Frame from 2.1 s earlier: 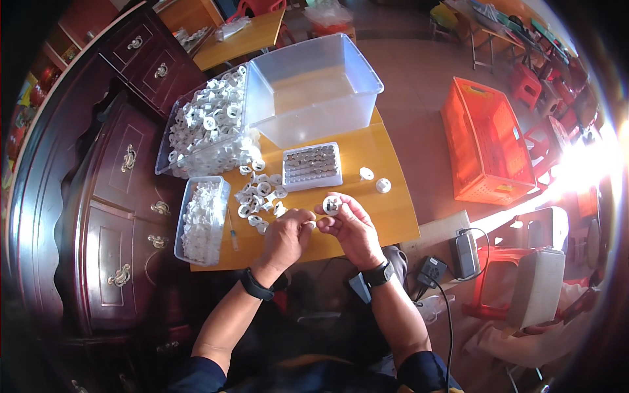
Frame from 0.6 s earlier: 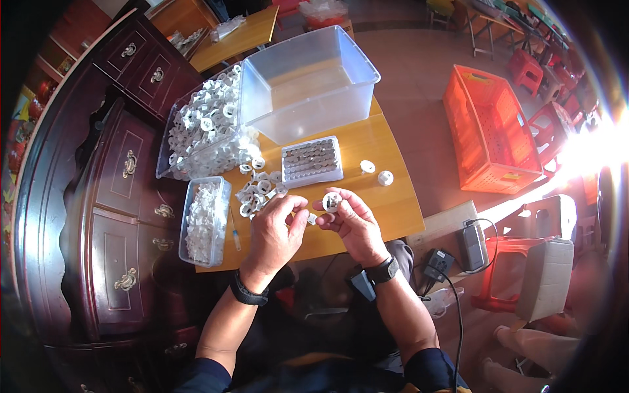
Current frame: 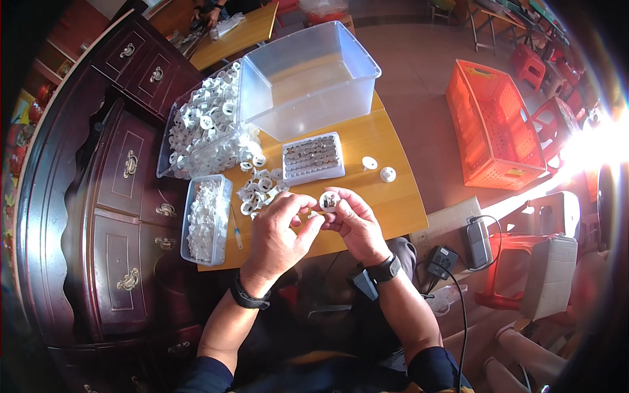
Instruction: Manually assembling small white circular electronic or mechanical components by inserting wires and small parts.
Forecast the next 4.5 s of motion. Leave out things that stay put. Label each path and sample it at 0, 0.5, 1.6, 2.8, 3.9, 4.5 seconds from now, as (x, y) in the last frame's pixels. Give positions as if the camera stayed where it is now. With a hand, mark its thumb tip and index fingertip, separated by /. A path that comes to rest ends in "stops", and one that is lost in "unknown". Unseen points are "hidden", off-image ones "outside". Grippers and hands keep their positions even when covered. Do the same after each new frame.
left hand: (316, 215)/(314, 206) (318, 215)/(317, 204) (314, 210)/(314, 199) (314, 209)/(314, 206) (312, 211)/(314, 208) (311, 200)/(310, 203)
right hand: (343, 200)/(327, 191) (341, 204)/(327, 191) (330, 210)/(327, 184) (326, 214)/(319, 194) (324, 218)/(320, 198) (321, 216)/(318, 199)

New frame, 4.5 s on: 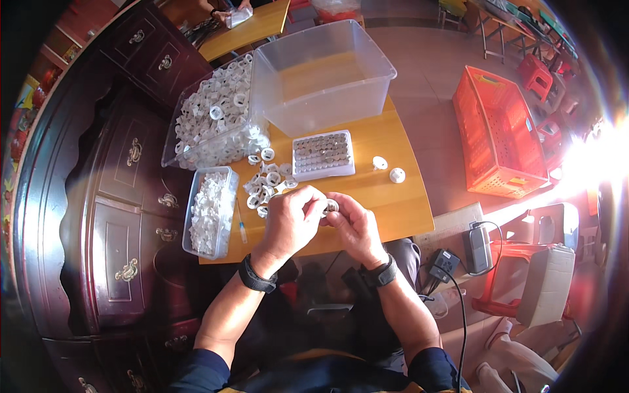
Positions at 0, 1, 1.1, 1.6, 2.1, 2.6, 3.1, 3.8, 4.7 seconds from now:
white round socket housing: (331, 206) (340, 192) (343, 192) (343, 193) (339, 196) (341, 192) (343, 196) (360, 193) (352, 192)
small thin screwdriver: (242, 226) hidden hidden hidden (322, 207) (328, 196) hidden hidden hidden
left hand: (322, 198)/(321, 200) (246, 217)/(237, 211) (246, 222)/(236, 215) (235, 224)/(233, 214) (304, 218)/(314, 205) (316, 204)/(320, 200) (330, 207)/(325, 208) (350, 222)/(349, 216) (338, 204)/(335, 198)
right hand: (330, 214)/(328, 196) (346, 196)/(336, 184) (349, 195)/(339, 184) (352, 193)/(339, 183) (352, 196)/(340, 184) (353, 191)/(342, 184) (353, 195)/(343, 186) (370, 184)/(361, 184) (366, 184)/(354, 178)

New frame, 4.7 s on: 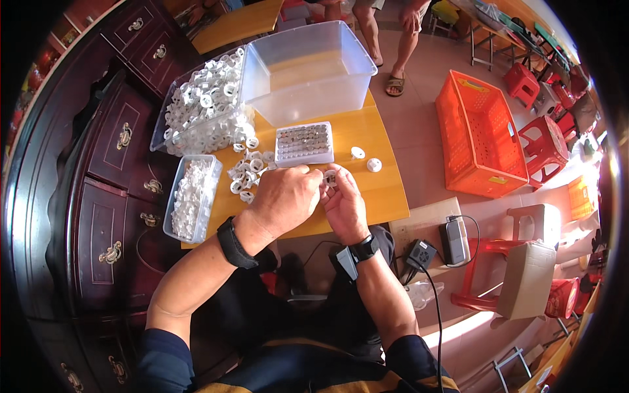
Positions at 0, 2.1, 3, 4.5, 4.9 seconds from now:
white round socket housing: (330, 179) (325, 172) (323, 178) (295, 203) (305, 192)
small thin screwdriver: hidden hidden (306, 180) (281, 192) (282, 185)
left hand: (316, 188)/(313, 182) (319, 184)/(317, 181) (295, 182)/(299, 181) (273, 188)/(274, 188) (275, 182)/(277, 184)
right hand: (343, 171)/(333, 166) (337, 169)/(326, 164) (321, 180)/(319, 165) (295, 207)/(286, 197) (305, 196)/(295, 183)

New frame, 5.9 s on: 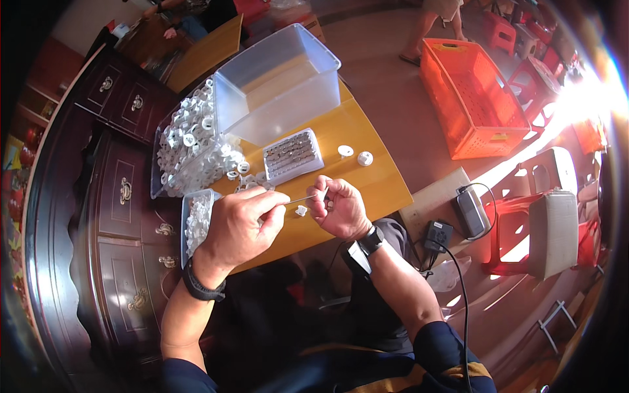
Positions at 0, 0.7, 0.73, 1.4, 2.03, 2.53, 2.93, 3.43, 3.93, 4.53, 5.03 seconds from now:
white round socket housing: (323, 197) (309, 189) (309, 190) (306, 193) (301, 197) stops
left hand: (278, 203)/(283, 200) (281, 204)/(284, 194) (282, 205)/(285, 194) (279, 200)/(282, 192) (274, 200)/(279, 192) (277, 199)/(281, 193) (282, 204)/(280, 205) (274, 197)/(275, 196) (279, 199)/(276, 200) (276, 197)/(279, 194) (271, 196)/(271, 194)
right hand: (331, 182)/(321, 186) (309, 189)/(301, 178) (308, 190)/(301, 178) (305, 191)/(296, 182) (300, 196)/(291, 187) (302, 197)/(293, 187) (296, 205)/(288, 194) (299, 201)/(292, 191) stops

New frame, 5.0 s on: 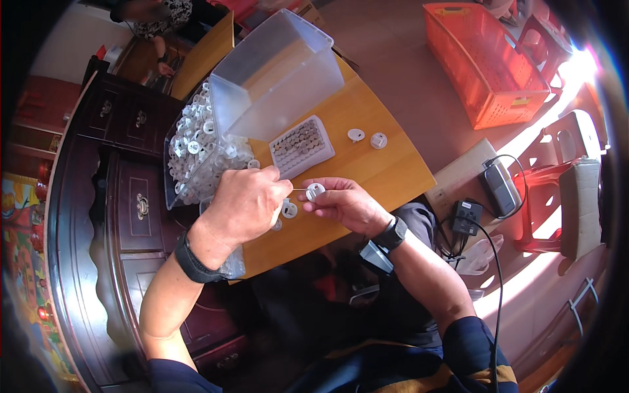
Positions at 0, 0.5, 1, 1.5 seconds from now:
right hand: (315, 193)/(303, 184) (311, 202)/(296, 189) (310, 207)/(297, 192) (313, 201)/(299, 191)

